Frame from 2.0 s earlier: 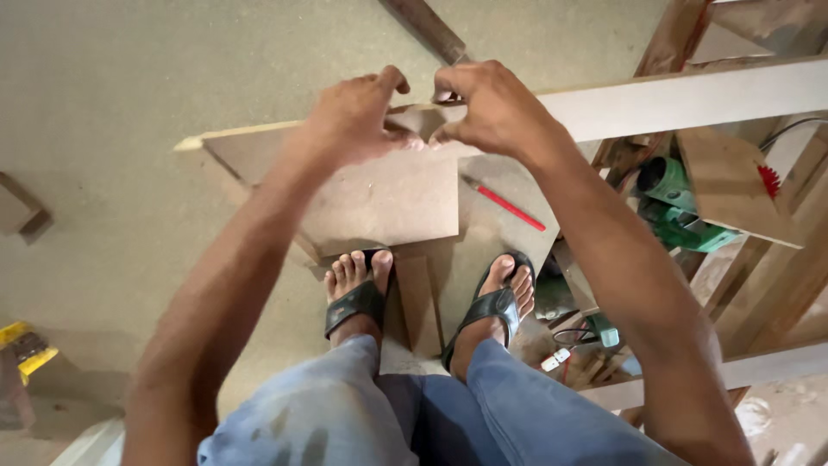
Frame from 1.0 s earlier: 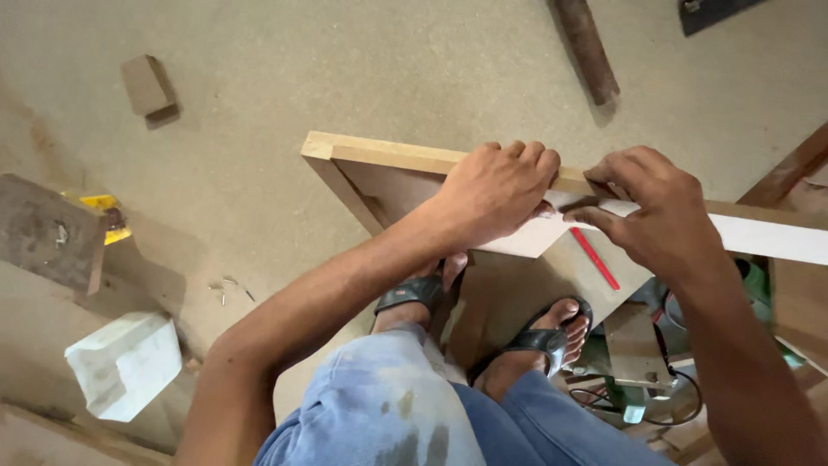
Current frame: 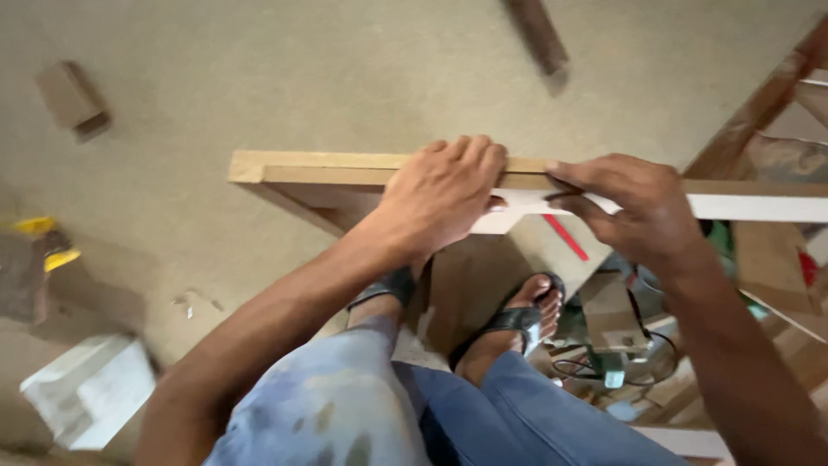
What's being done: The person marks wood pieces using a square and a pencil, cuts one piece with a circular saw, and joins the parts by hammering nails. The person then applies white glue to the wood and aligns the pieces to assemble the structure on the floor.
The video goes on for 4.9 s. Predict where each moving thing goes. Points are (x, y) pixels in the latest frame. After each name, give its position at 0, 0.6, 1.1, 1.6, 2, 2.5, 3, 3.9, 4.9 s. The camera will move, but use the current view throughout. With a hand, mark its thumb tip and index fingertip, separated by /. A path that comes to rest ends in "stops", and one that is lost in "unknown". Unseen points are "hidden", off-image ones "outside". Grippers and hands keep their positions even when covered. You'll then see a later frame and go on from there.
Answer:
long wooden strip: (699, 201) (599, 199) (607, 202) (692, 195) (696, 203) (628, 204) (605, 232) (659, 230) (633, 217)
wooden panel with edge batten: (356, 198) (353, 203) (349, 203) (355, 204) (359, 205) (355, 204) (363, 219) (378, 209) (371, 208)
red pencil: (565, 237) (565, 237) (565, 237) (565, 237) (565, 237) (565, 237) (555, 260) (319, 143) (282, 163)
left hand: (505, 208)/(491, 161) (502, 207)/(489, 163) (499, 209)/(485, 166) (504, 213)/(486, 175) (508, 215)/(489, 177) (503, 216)/(486, 178) (507, 233)/(497, 193) (500, 233)/(514, 215) (500, 248)/(505, 214)
right hand: (557, 208)/(550, 171) (560, 206)/(549, 174) (551, 207)/(546, 174) (556, 209)/(549, 174) (559, 217)/(563, 170) (582, 249)/(596, 240) (569, 286)/(567, 272) (301, 167)/(286, 151) (274, 180)/(253, 151)

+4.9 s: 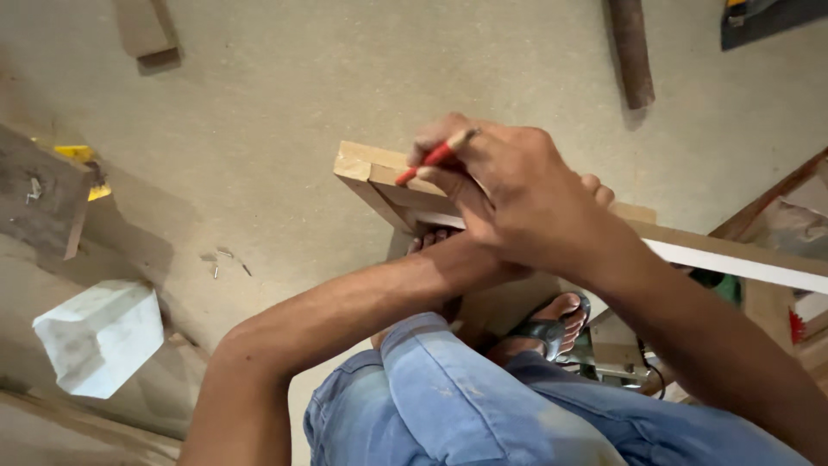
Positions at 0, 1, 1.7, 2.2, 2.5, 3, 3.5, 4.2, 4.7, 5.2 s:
long wooden strip: (686, 249) (654, 237) (650, 239) (650, 243) (648, 241) (651, 237) (652, 233) (634, 193) (614, 163) (652, 172)
wooden panel with edge batten: (420, 201) (441, 189) (442, 193) (440, 186) (438, 184) (439, 183) (438, 184) (472, 186) (451, 168) (456, 175)
red pencil: (435, 157) (780, 186) (623, 174) (689, 157) (634, 166) (665, 156) (639, 153) (758, 145) (716, 151) (559, 151)
left hand: (550, 258)/(558, 227) (567, 235)/(563, 193) (563, 238)/(553, 198) (556, 237)/(550, 194) (556, 237)/(550, 194) (561, 233)/(554, 189) (560, 233)/(552, 190) (542, 171)/(528, 137) (527, 139)/(519, 99) (447, 134)/(478, 113)
right hand: (420, 172)/(414, 141) (731, 181)/(711, 177) (601, 187)/(590, 202) (682, 146)/(665, 168) (613, 171)/(603, 189) (645, 156)/(630, 173) (620, 159)/(610, 177) (729, 139)/(729, 122) (695, 146)/(703, 121) (553, 148)/(552, 121)

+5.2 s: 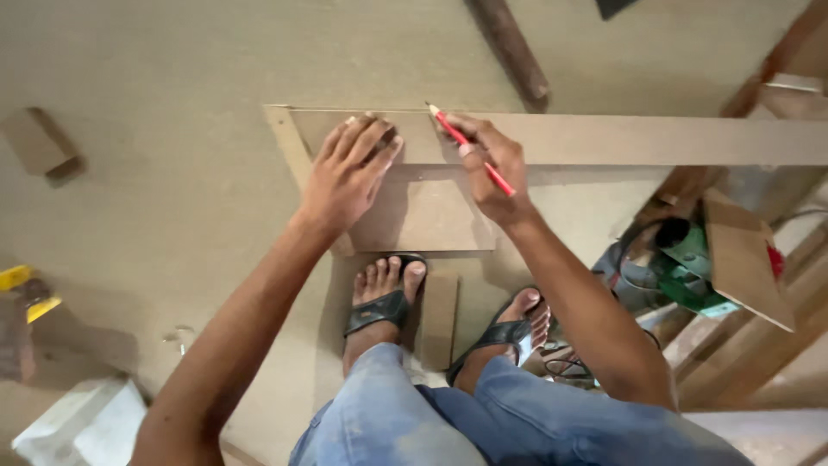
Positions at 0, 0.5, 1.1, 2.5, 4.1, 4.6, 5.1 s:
long wooden strip: (595, 140) (568, 153) (574, 145) (550, 120) (675, 123) (669, 120) (695, 120)
wooden panel with edge batten: (401, 201) (246, 122) stops
red pencil: (471, 150) (471, 174) (472, 166) (589, 163) hidden outside (659, 8)
black metal try square: (615, 6) (615, 6) (615, 6) (615, 6) (615, 6) outside outside
left hand: (381, 166)/(397, 140) (389, 177)/(402, 144) (386, 175)/(397, 142) (332, 46)/outside (566, 96)/(600, 48) (552, 118)/(568, 46) (550, 116)/outside
right hand: (468, 149)/(458, 125) (442, 151)/(439, 142) (436, 145)/(437, 143) (575, 146)/(613, 113) unknown

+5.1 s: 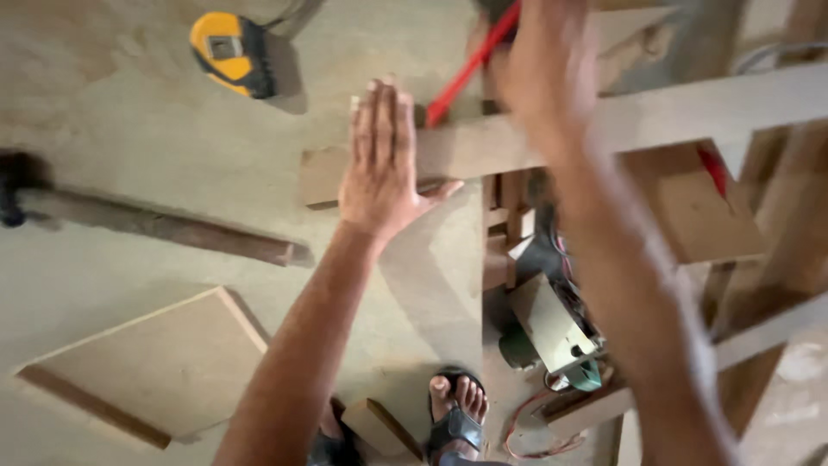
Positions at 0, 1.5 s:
long wooden strip: (608, 124) (663, 87)
red pencil: (471, 65) (502, 288)
black metal try square: (498, 26) (517, 147)
green circular saw with wooden base: (679, 205) (699, 171)
left hand: (460, 190)/(398, 99) (468, 159)/(437, 63)
right hand: (487, 27)/outside (733, 198)/(709, 183)

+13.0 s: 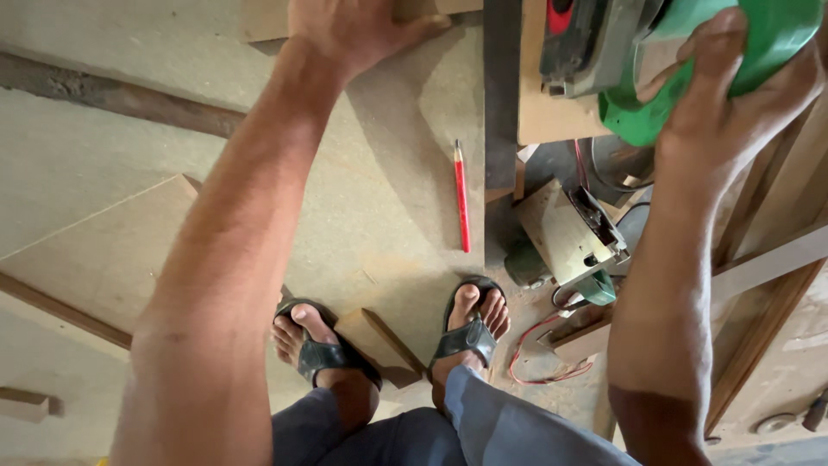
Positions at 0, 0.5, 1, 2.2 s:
black metal try square: hidden hidden (478, 74) outside
green circular saw with wooden base: (634, 58) (634, 50) (683, 50) outside
right hand: (730, 34)/(721, 32) outside (783, 80)/(730, 83) outside

